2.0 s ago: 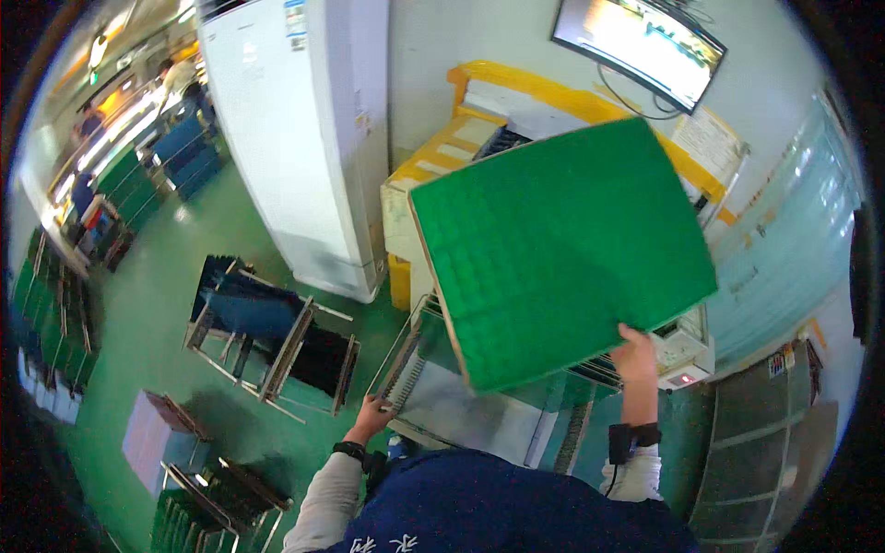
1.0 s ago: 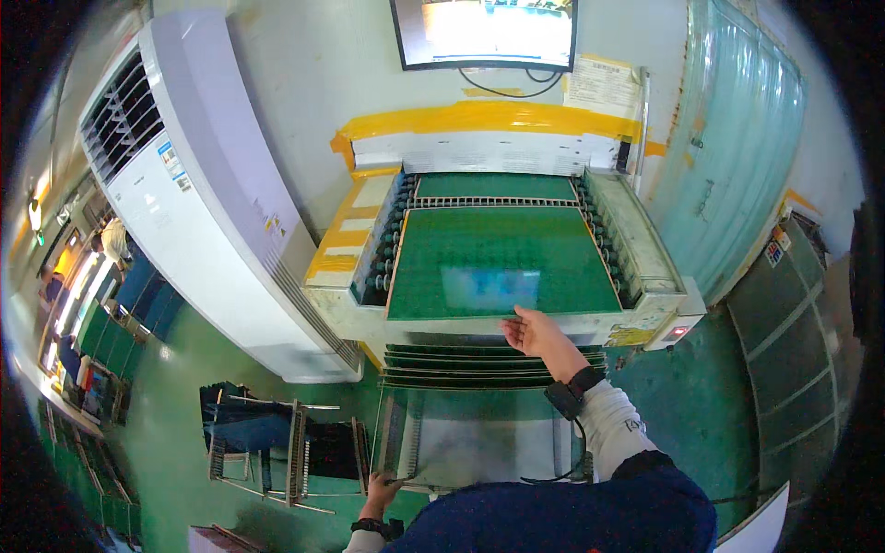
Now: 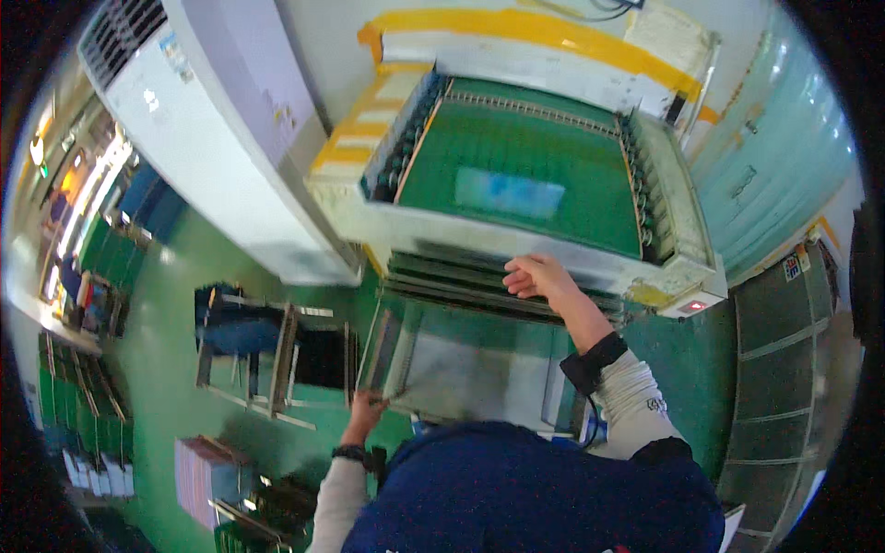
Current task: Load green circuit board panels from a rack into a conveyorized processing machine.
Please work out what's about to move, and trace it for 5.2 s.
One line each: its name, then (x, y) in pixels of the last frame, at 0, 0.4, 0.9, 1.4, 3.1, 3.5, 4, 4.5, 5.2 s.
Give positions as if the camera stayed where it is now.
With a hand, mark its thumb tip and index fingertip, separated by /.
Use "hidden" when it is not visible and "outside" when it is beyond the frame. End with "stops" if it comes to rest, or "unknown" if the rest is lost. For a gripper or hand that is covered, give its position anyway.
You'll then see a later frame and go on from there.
green circuit board panel: (484, 311) (484, 311) (489, 326) (494, 330) (485, 313) stops
left hand: (386, 404)/(380, 399) (392, 404)/(384, 393) (392, 403)/(385, 392) (399, 401)/(392, 391) (395, 389)/(391, 379) (398, 396)/(391, 386) (391, 399)/(391, 399) (395, 398)/(387, 385) (396, 401)/(388, 387)
right hand: (518, 257)/(509, 271) (503, 330)/(504, 319) (502, 351)/(500, 332) (499, 351)/(501, 338) (496, 321)/(511, 311) (495, 330)/(515, 329) (490, 329)/(510, 329) stops

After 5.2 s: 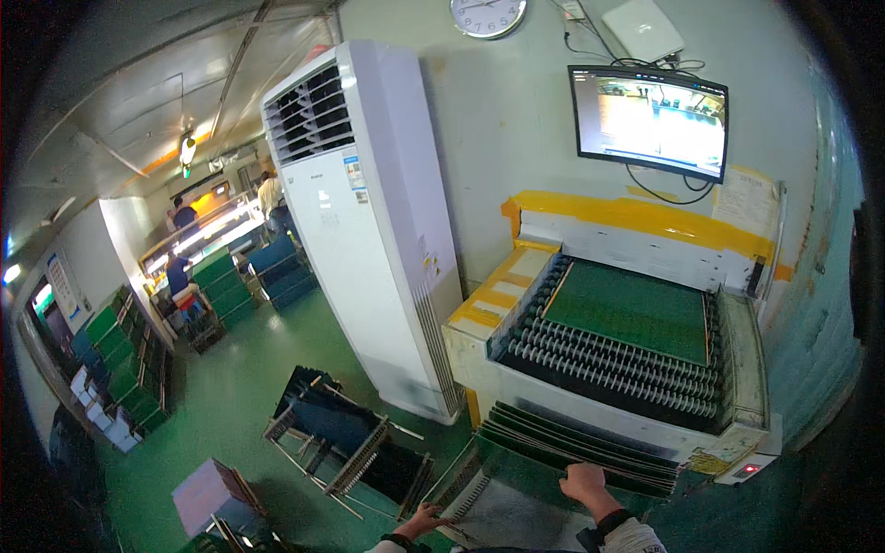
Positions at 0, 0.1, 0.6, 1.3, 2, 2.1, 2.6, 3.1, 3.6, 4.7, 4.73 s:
green circuit board panel: (556, 471) (562, 473) (544, 474) (595, 386) (612, 391) (612, 390) (622, 382) (625, 374) (626, 372) (618, 363) (619, 363)
right hand: (559, 484)/(573, 481) (565, 486)/(578, 482) (562, 486)/(574, 479) (683, 417)/(686, 408) (617, 446)/(614, 447) (614, 448)/(609, 450) (603, 441)/(596, 448) (606, 430)/(597, 438) (607, 426)/(598, 434) (608, 414)/(601, 421) (608, 413)/(600, 420)

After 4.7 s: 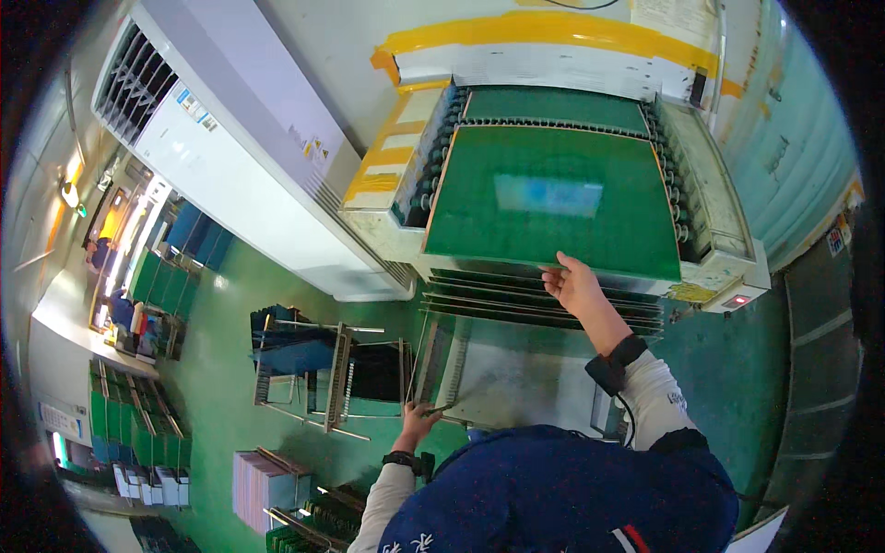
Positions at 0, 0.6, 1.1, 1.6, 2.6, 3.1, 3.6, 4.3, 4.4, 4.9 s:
green circuit board panel: (552, 196) (314, 264) stops
green circuit board panel: (530, 322) (530, 322) (520, 325) (517, 327) stops
left hand: (440, 413)/(432, 405) (445, 416)/(434, 406) (450, 412)/(440, 402) (455, 407)/(445, 399) (453, 407)/(429, 381) stops
right hand: (560, 252)/(554, 260) (529, 337)/(528, 320) (544, 337)/(553, 332) (547, 333)/(556, 324) stops

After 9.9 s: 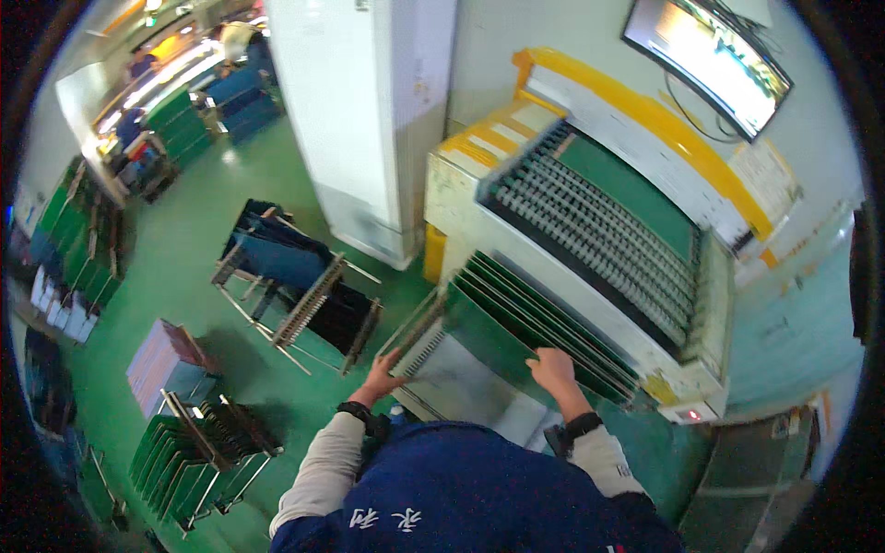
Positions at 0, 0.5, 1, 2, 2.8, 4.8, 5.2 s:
green circuit board panel: (514, 343) (556, 317) (624, 242) (628, 241) (629, 232) (618, 204) (618, 204)
right hand: (528, 361)/(537, 360) (614, 348)/(623, 341) (647, 329)/(646, 316) (590, 294)/(568, 301) (595, 285)/(573, 291) (535, 352)/(543, 348) (534, 354)/(543, 348)

